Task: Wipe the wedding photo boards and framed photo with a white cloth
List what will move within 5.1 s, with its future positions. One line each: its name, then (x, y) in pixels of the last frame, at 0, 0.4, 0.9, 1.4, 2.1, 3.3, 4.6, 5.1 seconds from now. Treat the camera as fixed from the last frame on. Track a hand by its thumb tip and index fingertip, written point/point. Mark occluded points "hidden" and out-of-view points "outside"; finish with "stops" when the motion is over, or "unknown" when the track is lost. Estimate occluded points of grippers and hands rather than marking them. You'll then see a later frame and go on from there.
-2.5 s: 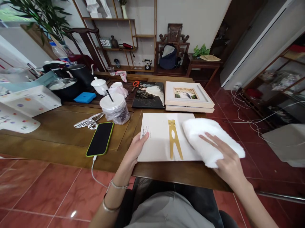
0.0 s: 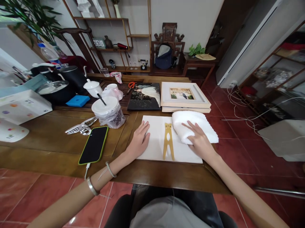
white cloth: (193, 127) (193, 127) (192, 125) (199, 154) (190, 158) (177, 127) (172, 149) (158, 119)
right hand: (193, 141)/(187, 144) (194, 140)/(187, 144) (189, 139)/(182, 140) (198, 175)/(190, 177) (191, 180)/(180, 182) (175, 140)/(166, 139) (159, 168)/(154, 162) (157, 123)/(151, 122)

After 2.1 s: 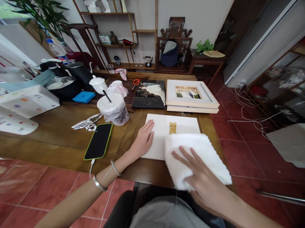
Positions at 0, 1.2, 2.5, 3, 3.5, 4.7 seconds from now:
white cloth: (195, 160) (183, 127) (177, 149) (163, 119) (200, 126) (197, 129)
right hand: (196, 183)/(184, 184) (180, 141)/(170, 139) (162, 169)/(158, 162) (162, 123)/(156, 122) (199, 129)/(196, 128) (194, 142)/(186, 142)

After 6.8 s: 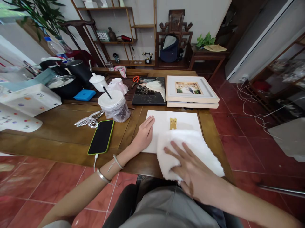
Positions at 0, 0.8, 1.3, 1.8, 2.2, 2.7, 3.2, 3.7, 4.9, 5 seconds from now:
white cloth: (187, 155) (187, 146) (178, 128) (175, 128) (176, 141) (170, 118) (186, 118) (192, 119) (205, 148) (209, 158)
right hand: (179, 179)/(169, 171) (176, 165)/(171, 162) (164, 144)/(160, 140) (163, 141)/(160, 136) (157, 155)/(157, 147) (162, 126)/(157, 122) (180, 120)/(177, 119) (188, 122)/(185, 122) (206, 168)/(190, 165) (211, 179)/(192, 175)

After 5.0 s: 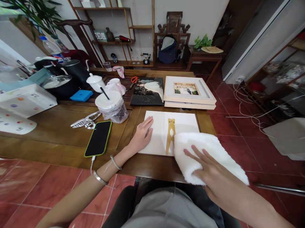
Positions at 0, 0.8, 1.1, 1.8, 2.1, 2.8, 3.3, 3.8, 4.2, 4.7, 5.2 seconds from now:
white cloth: (207, 158) (201, 148) (188, 127) (187, 136) (181, 125) (177, 121) (178, 155) (176, 121) (177, 153) (163, 114) (203, 123)
left hand: (152, 129)/(155, 120) (152, 128)/(156, 120) (152, 128)/(156, 120) (153, 128)/(156, 119) (153, 129)/(156, 120) (153, 127)/(155, 120) (152, 126)/(156, 122) (152, 128)/(157, 124) (152, 128)/(157, 124) (151, 128)/(156, 128) (152, 128)/(157, 123)
right hand: (210, 179)/(191, 175) (208, 166)/(194, 169) (187, 140)/(177, 138) (178, 154)/(167, 150) (169, 144)/(164, 140) (168, 134)/(161, 130) (165, 176)/(161, 170) (167, 134)/(161, 131) (165, 173)/(159, 171) (158, 122)/(152, 120) (205, 128)/(198, 128)

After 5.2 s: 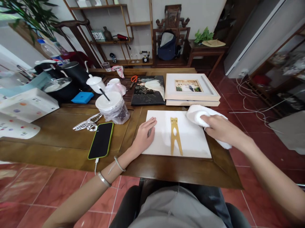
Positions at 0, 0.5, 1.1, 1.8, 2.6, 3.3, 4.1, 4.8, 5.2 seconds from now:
white cloth: (207, 121) (201, 129) (208, 146) (212, 155) (200, 135) (192, 119) (188, 132) (190, 147) (183, 123)
right hand: (209, 126)/(202, 126) (203, 146)/(190, 145) (211, 169)/(196, 169) (219, 175)/(203, 176) (194, 153)/(186, 152) (180, 129)/(176, 127) (180, 150)/(171, 146) (179, 170)/(174, 167) (172, 139)/(167, 134)

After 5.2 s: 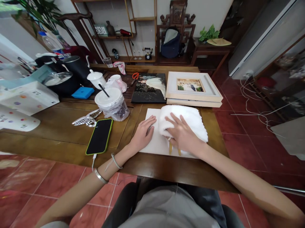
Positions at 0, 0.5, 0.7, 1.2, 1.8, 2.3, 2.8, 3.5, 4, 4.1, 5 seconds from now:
white cloth: (183, 123) (179, 153) (178, 151) (174, 127) (166, 113) (194, 119) (199, 132) (170, 150) (200, 128) (200, 124) (200, 127)
right hand: (170, 138)/(166, 134) (156, 173)/(157, 170) (156, 170)/(154, 162) (157, 144)/(155, 139) (165, 123)/(157, 122) (192, 120)/(188, 120) (204, 139)/(195, 139) (157, 172)/(156, 170) (206, 141)/(197, 144) (203, 137)/(194, 139) (197, 142)/(190, 143)

